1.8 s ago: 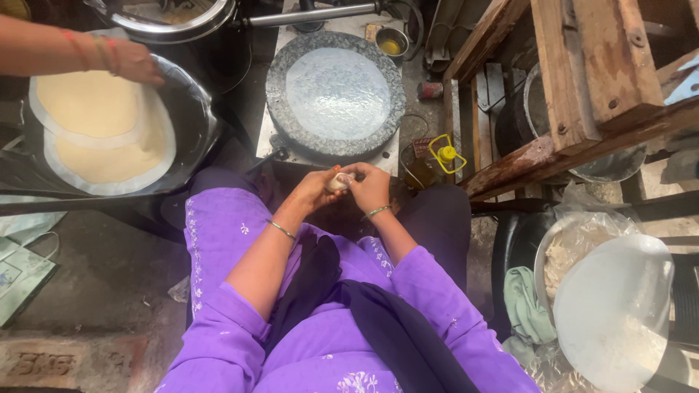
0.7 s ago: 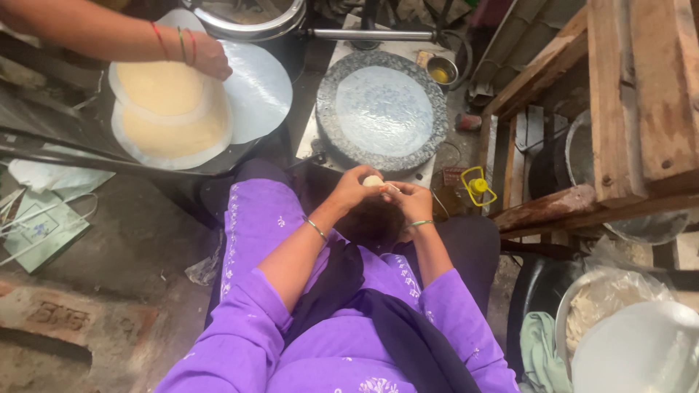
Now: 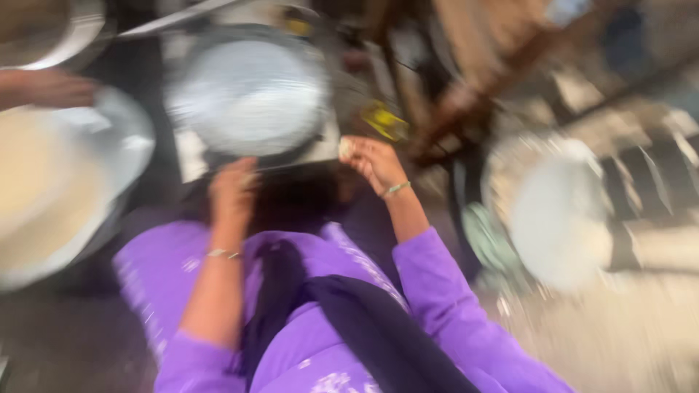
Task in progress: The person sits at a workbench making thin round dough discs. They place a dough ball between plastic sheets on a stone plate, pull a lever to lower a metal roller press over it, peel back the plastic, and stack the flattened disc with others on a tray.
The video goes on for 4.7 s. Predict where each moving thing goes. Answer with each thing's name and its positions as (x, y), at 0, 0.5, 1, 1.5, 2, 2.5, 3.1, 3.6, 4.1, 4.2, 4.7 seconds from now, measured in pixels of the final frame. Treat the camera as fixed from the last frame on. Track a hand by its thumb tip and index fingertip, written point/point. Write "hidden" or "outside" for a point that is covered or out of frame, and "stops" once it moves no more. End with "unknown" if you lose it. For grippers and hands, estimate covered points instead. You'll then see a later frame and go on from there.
dough ball: (255, 176) (243, 184) (247, 187) (262, 186) (269, 186) (276, 186) (258, 190) (251, 191) (263, 183) (272, 177) hidden
round translucent plastic sheet: (559, 222) (559, 222) (559, 222) (559, 222) (559, 222) (559, 222) (559, 222) (559, 214) (625, 174) (537, 113) (256, 100)
left hand: (244, 164)/(246, 162) (230, 155)/(244, 174) (249, 162)/(250, 167) (252, 162)/(274, 150) (242, 160)/(287, 156) (261, 167)/(280, 171) (253, 172)/(265, 177) (248, 171)/(259, 175) (263, 165)/(266, 162) (269, 162)/(272, 154) (197, 151)/(234, 130)
right hand: (358, 149)/(352, 144) (477, 187)/(499, 174) (466, 162)/(493, 165) (252, 160)/(265, 147) (258, 163)/(258, 142) (291, 149)/(300, 126) (493, 238)/(545, 216) (574, 222)/(568, 218) outside (662, 117)/(651, 101) (345, 113)/(342, 107)

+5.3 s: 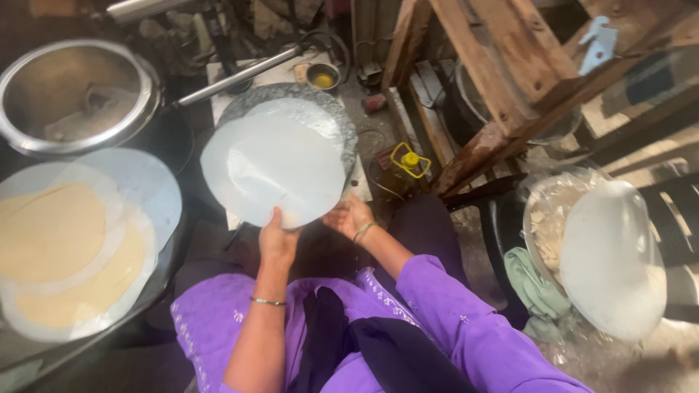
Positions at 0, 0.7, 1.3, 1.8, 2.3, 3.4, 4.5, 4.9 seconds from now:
dough ball: hidden hidden (338, 172) (303, 137) (323, 139) (317, 145) stops
round translucent plastic sheet: (273, 169) (292, 190) (214, 136) (227, 157) (221, 146) (223, 148) (224, 143) (219, 139)
left hand: (276, 208)/(284, 200) (285, 201)/(300, 196) (226, 159)/(227, 151) (249, 188)/(259, 183) (239, 183)/(233, 177) (253, 196)/(245, 191) (258, 190)/(252, 185) (253, 182)/(250, 176)
right hand: (348, 188)/(325, 198) (315, 213)/(307, 213) (340, 173)/(336, 168) (306, 139)/(306, 135) (326, 141)/(324, 139) (326, 104)/(336, 114) (291, 181)/(291, 160) (263, 166)/(267, 140)

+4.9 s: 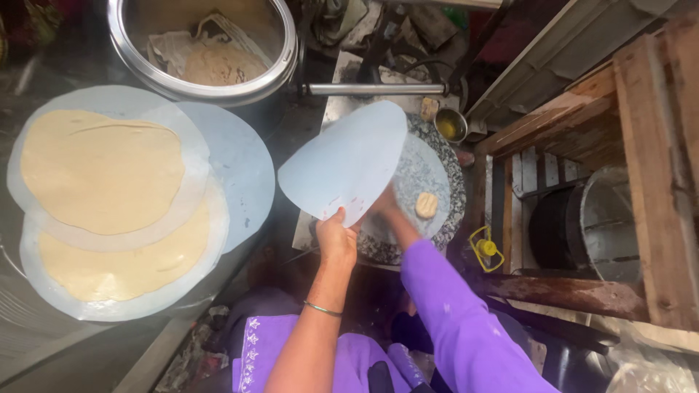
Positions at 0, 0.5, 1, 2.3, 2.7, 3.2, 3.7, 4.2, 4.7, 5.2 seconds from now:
dough ball: (426, 204) (426, 204) (426, 204) (401, 191) (400, 190) (398, 190) (397, 190) (395, 190) (393, 189) (400, 188)
round translucent plastic sheet: (345, 162) (364, 161) (388, 179) (329, 157) (336, 155) stops
left hand: (339, 207)/(336, 196) (340, 206)/(333, 196) (354, 214)/(361, 203) (323, 202)/(322, 189) (328, 198)/(328, 184) (332, 194)/(331, 181) stops
right hand: (351, 189)/(365, 162) (453, 206)/(453, 186) (388, 227)/(392, 195) (370, 210)/(395, 180) (389, 181)/(393, 156) (378, 182)/(379, 158) (394, 196)/(408, 173) (372, 185)/(394, 148) (374, 180)/(380, 159) (391, 204)/(401, 181)

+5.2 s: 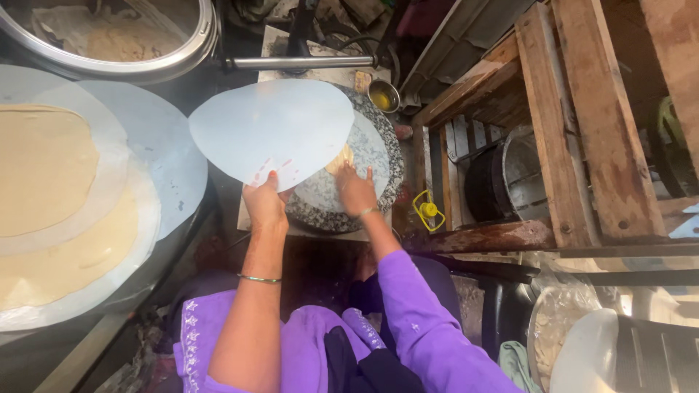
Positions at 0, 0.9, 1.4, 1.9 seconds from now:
dough ball: (340, 160) (318, 159) (318, 159) hidden
round translucent plastic sheet: (272, 132) hidden hidden (305, 157)
right hand: (332, 175)/(340, 152) (351, 221)/(342, 228) (360, 215)/(390, 188) (369, 173)/(367, 155)

